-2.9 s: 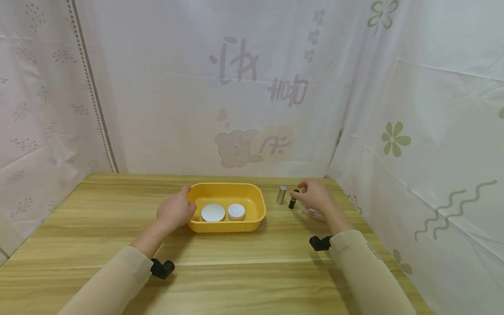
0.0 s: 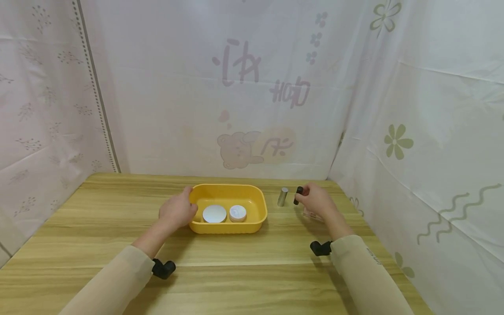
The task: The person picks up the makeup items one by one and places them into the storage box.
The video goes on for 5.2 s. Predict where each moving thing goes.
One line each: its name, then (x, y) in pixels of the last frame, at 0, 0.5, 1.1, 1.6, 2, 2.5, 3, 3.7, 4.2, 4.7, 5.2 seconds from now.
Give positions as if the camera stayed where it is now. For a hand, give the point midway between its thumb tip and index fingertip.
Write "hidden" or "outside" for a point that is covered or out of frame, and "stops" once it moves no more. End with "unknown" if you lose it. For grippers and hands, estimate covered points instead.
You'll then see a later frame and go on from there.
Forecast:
black lipstick tube: (298, 195) (298, 188) (290, 181) (276, 179) (267, 178) (256, 182) (246, 187) (234, 199) (228, 211) (226, 219) (226, 220)
right hand: (307, 195) (307, 187) (299, 178) (283, 176) (274, 177) (262, 180) (253, 187) (241, 201) (237, 212) (235, 219) (235, 220)

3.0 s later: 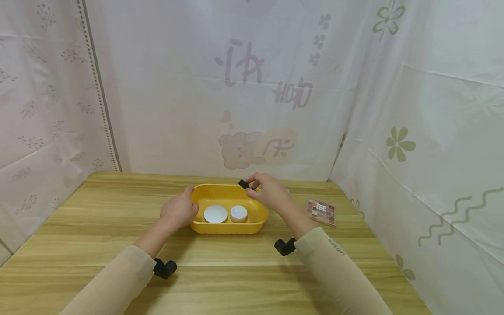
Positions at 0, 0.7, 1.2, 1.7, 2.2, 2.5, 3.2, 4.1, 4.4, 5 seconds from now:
black lipstick tube: (248, 187) (236, 200) (230, 211) (228, 219) (227, 220) (227, 220) (226, 222) hidden hidden hidden
right hand: (255, 188) (243, 201) (239, 212) (236, 219) (237, 220) (236, 221) (237, 222) (239, 219) (241, 218) (247, 215)

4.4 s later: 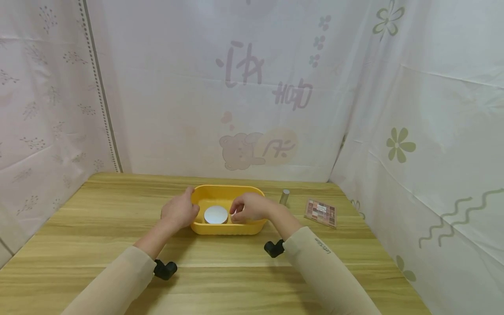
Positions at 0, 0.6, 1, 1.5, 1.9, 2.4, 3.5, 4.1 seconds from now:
right hand: (241, 218) (248, 215) (255, 212) (258, 206) (263, 197) (274, 185) (313, 182) (324, 193)

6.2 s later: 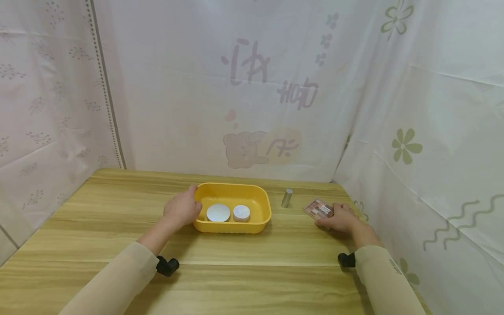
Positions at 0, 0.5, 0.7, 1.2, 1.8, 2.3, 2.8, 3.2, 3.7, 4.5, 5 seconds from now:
eyeshadow palette: (320, 210) (319, 210) (319, 210) (321, 210) (324, 202) (324, 197) (322, 192) (320, 188) (315, 182) (306, 173) (295, 171)
right hand: (335, 213) (335, 213) (334, 216) (335, 217) (339, 209) (338, 203) (336, 197) (333, 191) (328, 186) (319, 176) (309, 173)

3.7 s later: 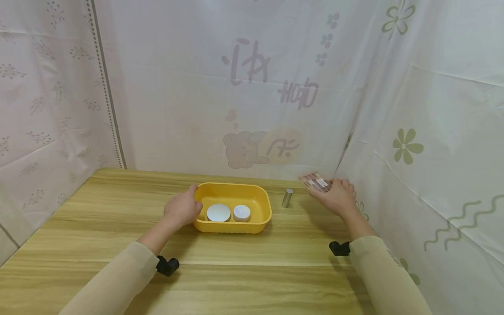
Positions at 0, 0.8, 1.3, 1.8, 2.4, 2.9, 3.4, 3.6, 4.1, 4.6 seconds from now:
eyeshadow palette: (315, 182) (307, 173) (296, 170) (284, 171) (272, 174) (264, 179) (255, 182) (251, 183) (242, 190) (234, 196)
right hand: (329, 186) (320, 176) (309, 173) (297, 175) (286, 178) (277, 181) (268, 183) (265, 185) (257, 196) (250, 206)

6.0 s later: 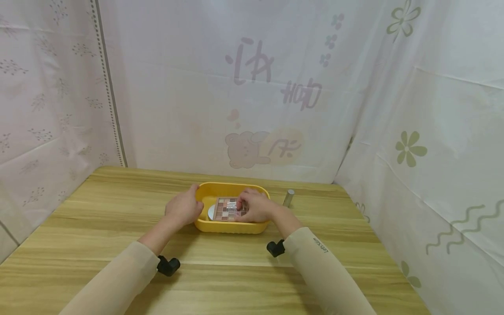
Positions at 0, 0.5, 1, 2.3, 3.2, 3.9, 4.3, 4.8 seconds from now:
right hand: (246, 215) (245, 216) (246, 208) (281, 188) (298, 190) (305, 195) (301, 199) (297, 200)

